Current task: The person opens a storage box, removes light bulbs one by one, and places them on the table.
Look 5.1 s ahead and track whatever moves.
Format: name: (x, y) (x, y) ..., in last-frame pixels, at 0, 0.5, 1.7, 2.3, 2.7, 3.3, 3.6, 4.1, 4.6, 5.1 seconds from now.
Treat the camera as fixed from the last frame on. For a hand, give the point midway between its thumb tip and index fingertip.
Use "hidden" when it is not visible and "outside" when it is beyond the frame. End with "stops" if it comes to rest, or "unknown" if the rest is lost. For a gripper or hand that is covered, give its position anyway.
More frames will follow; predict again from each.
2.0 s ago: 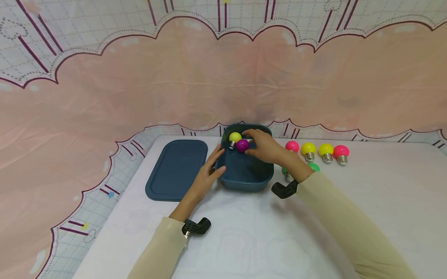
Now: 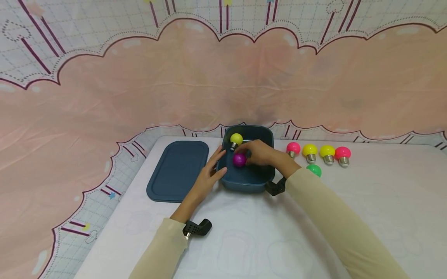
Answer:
purple light bulb: (240, 160) (238, 161) (279, 154) (304, 153) (322, 160) (335, 171) (333, 175) stops
right hand: (235, 158) (234, 160) (275, 156) (298, 154) (315, 160) (328, 171) stops

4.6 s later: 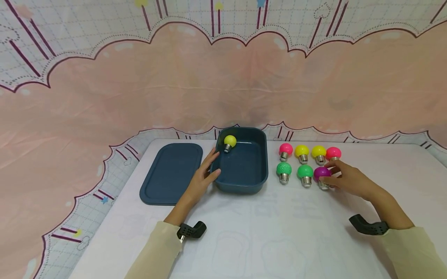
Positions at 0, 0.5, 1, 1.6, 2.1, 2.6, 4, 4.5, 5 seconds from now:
right hand: (316, 174) (318, 172) (317, 167) (281, 149) (261, 145) (245, 143) (228, 142) (224, 143) (224, 143)

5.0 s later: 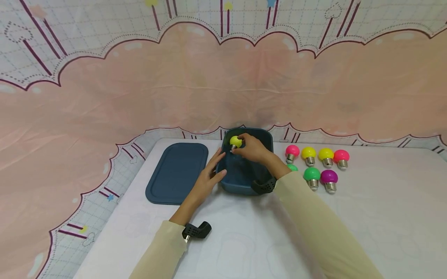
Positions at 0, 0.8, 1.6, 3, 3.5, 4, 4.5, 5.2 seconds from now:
yellow light bulb: (235, 143) (235, 142) (234, 145) (237, 147) (254, 148) (285, 156) (316, 160) (347, 165)
right hand: (230, 144) (230, 142) (228, 144) (229, 143) (246, 146) (277, 153) (307, 156) (336, 161)

